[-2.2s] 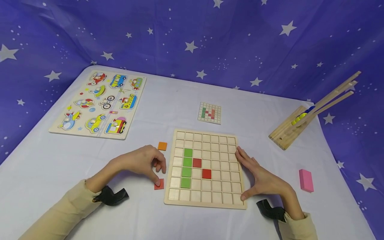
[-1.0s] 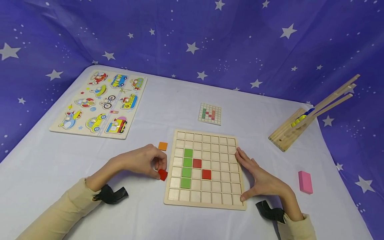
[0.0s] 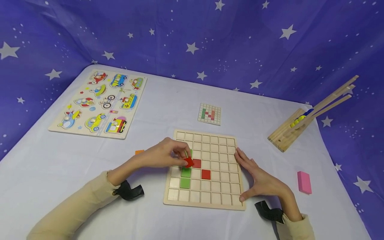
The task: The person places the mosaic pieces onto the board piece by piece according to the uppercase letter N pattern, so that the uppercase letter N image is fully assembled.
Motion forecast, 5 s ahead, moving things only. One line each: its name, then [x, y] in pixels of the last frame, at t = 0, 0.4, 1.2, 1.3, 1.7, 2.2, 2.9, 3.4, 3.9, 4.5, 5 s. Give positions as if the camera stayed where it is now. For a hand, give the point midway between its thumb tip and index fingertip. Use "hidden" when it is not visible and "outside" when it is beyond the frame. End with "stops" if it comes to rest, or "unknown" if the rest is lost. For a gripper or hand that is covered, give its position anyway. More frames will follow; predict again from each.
red square tile: [189, 163] [207, 171] [218, 184] stops
orange square tile: [162, 146] [162, 146] [162, 146] [162, 146] [162, 146] [162, 146] [162, 146] [162, 146] [162, 146] [158, 147] [174, 147]
left hand: [187, 164] [206, 172] [216, 185] [216, 186] [216, 187] [214, 188] [208, 173] [170, 141] [161, 148] [160, 151] [177, 148]

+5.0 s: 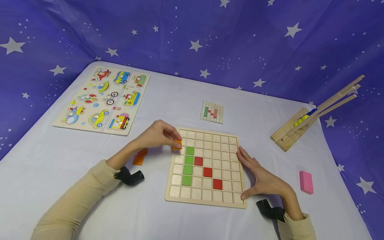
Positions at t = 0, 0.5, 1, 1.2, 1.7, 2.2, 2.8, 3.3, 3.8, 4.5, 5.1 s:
orange square tile: [177, 145] [210, 164] [219, 172] stops
left hand: [179, 146] [210, 162] [221, 171] [221, 172] [221, 174] [217, 163] [170, 141] [146, 145] [140, 151] [143, 155] [146, 153]

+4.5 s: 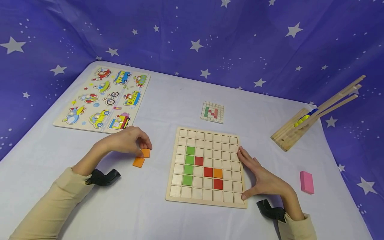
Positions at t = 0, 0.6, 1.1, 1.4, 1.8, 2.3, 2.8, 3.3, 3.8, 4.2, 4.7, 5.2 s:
orange square tile: [145, 153] [149, 152] [154, 152] [165, 150] [186, 146] [213, 154] [219, 160] [218, 162] stops
left hand: [144, 154] [147, 153] [154, 153] [164, 150] [185, 148] [212, 154] [220, 160] [219, 163] [219, 164] [219, 160] [209, 153] [164, 144]

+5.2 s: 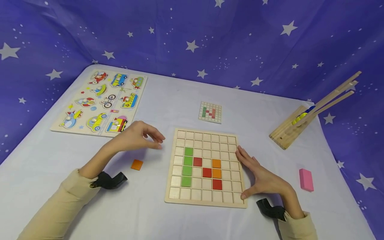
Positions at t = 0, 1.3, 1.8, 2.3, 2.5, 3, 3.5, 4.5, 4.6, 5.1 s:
orange square tile: [137, 165] [137, 165] [142, 160] [154, 150] [168, 147] [196, 145] [212, 148] [216, 155] stops
left hand: [162, 145] [133, 167] [140, 163] [153, 150] [166, 148] [194, 144] [210, 148] [216, 154] stops

